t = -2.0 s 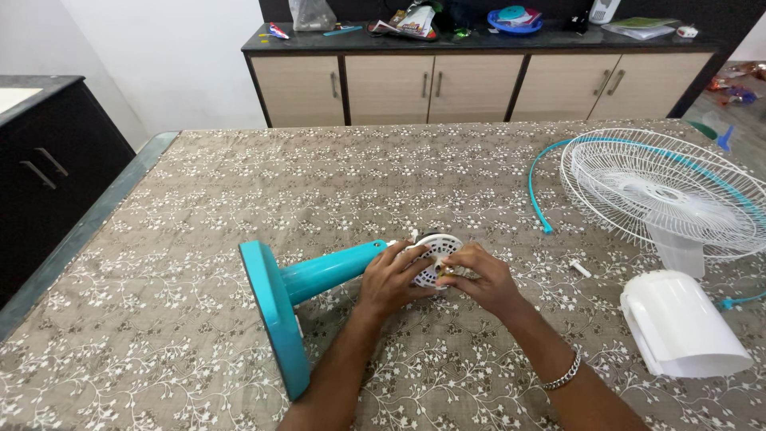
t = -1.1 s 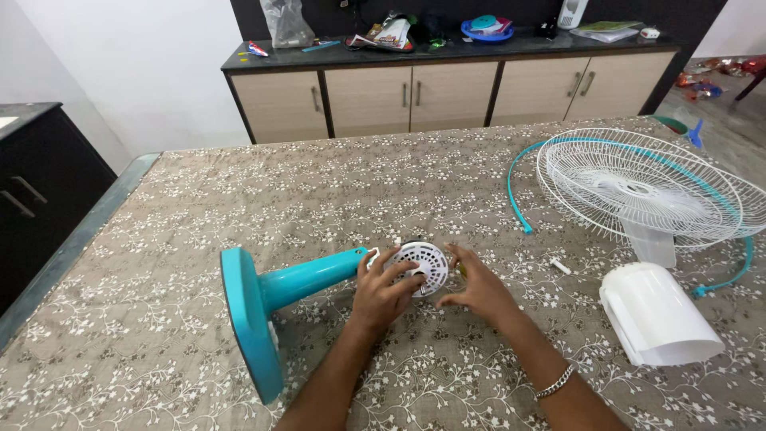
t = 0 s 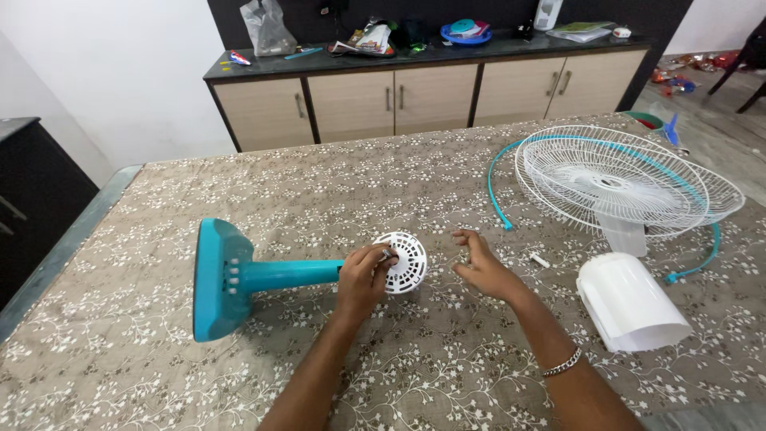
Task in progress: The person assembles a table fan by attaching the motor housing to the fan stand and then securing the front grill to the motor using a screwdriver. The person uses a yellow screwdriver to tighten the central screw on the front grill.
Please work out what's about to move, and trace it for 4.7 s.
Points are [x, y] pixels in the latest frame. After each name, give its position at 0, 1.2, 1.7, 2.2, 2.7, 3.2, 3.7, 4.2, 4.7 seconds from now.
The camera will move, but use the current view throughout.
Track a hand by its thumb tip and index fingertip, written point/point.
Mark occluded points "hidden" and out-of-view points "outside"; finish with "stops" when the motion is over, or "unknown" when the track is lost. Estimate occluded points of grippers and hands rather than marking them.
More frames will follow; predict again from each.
left hand: [393, 261]/[390, 252] [390, 254]/[388, 248] [401, 260]/[396, 256] [399, 257]/[394, 249] [397, 261]/[394, 252] [399, 271]/[395, 264] [403, 275]/[403, 268] [406, 277]/[405, 270] [408, 279]/[405, 271]
right hand: [456, 267]/[455, 238] [506, 257]/[503, 253] [493, 256]/[500, 255] [436, 235]/[427, 236] [423, 251]/[420, 248] [426, 263]/[423, 257] [428, 272]/[426, 266] stops

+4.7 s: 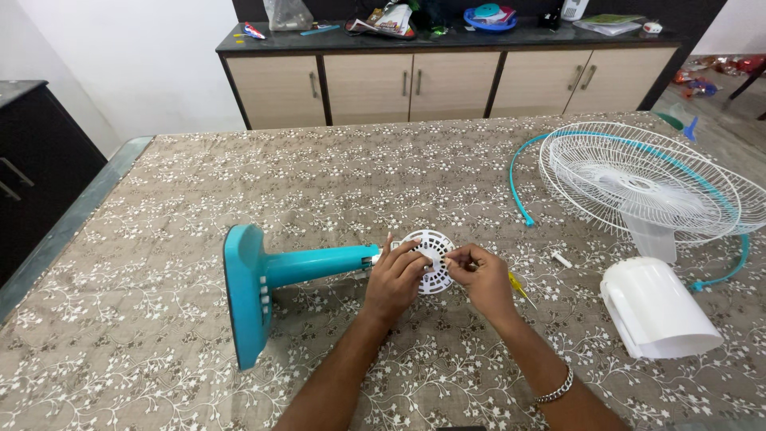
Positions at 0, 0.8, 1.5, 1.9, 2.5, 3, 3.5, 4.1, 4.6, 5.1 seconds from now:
yellow screwdriver: [519, 287] [519, 287] [519, 287] [514, 280] [508, 272] [505, 267] [508, 247] [472, 256] [458, 266] [448, 272]
right hand: [449, 264]/[448, 258] [448, 270]/[450, 263] [445, 268]/[450, 264] [450, 272]/[451, 265] [447, 269]/[462, 267] [495, 274]/[505, 264] [511, 245]/[510, 236] [469, 260]/[474, 248] [450, 274]/[445, 253] [441, 289]/[439, 278]

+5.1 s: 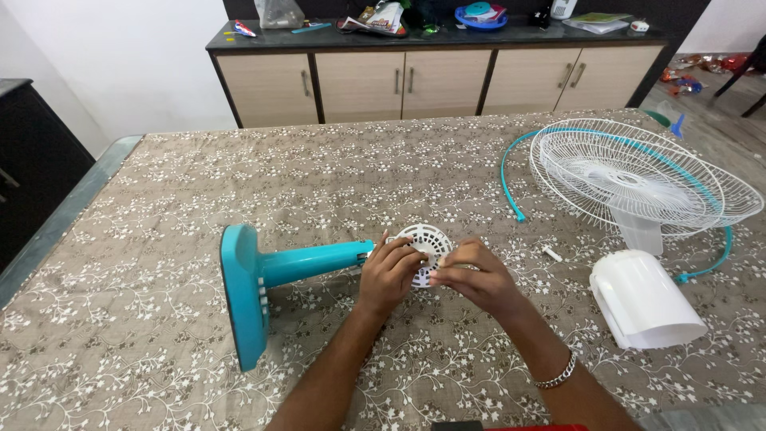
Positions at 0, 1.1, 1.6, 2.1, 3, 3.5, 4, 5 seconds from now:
yellow screwdriver: [440, 268] [447, 254] [440, 249] [439, 248] [440, 259] [443, 255] [437, 258] [436, 253]
right hand: [434, 285]/[432, 274] [445, 268]/[440, 257] [443, 266]/[438, 252] [437, 265]/[440, 253] [430, 281]/[430, 270] [437, 274]/[439, 262] [433, 272]/[433, 263] [438, 266]/[436, 259]

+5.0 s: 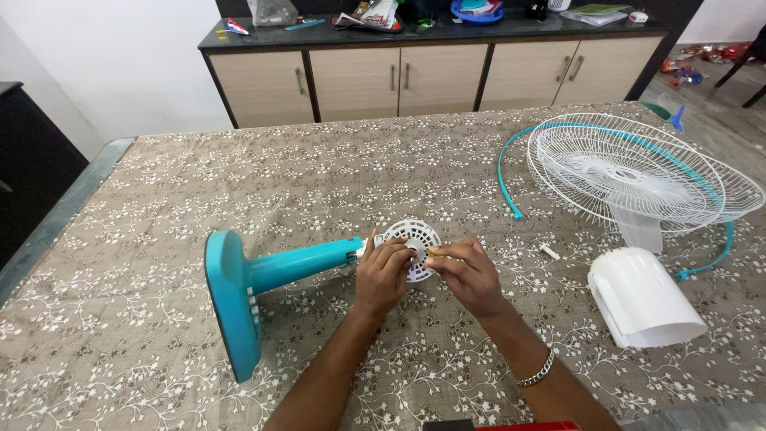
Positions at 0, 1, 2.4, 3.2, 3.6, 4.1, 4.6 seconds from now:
yellow screwdriver: [430, 254] hidden hidden [436, 269] [432, 269] [434, 268] [451, 256]
left hand: [411, 257]/[412, 253] [412, 253]/[399, 235] [412, 256]/[396, 237] [407, 255]/[391, 227] [399, 279]/[389, 228] [391, 270]/[389, 231] [392, 271]/[390, 230]
right hand: [432, 267]/[430, 260] [536, 214]/[527, 211] [498, 233]/[496, 234] [418, 272]/[413, 269] [413, 271]/[410, 267] [415, 269]/[410, 265] [432, 256]/[429, 245]

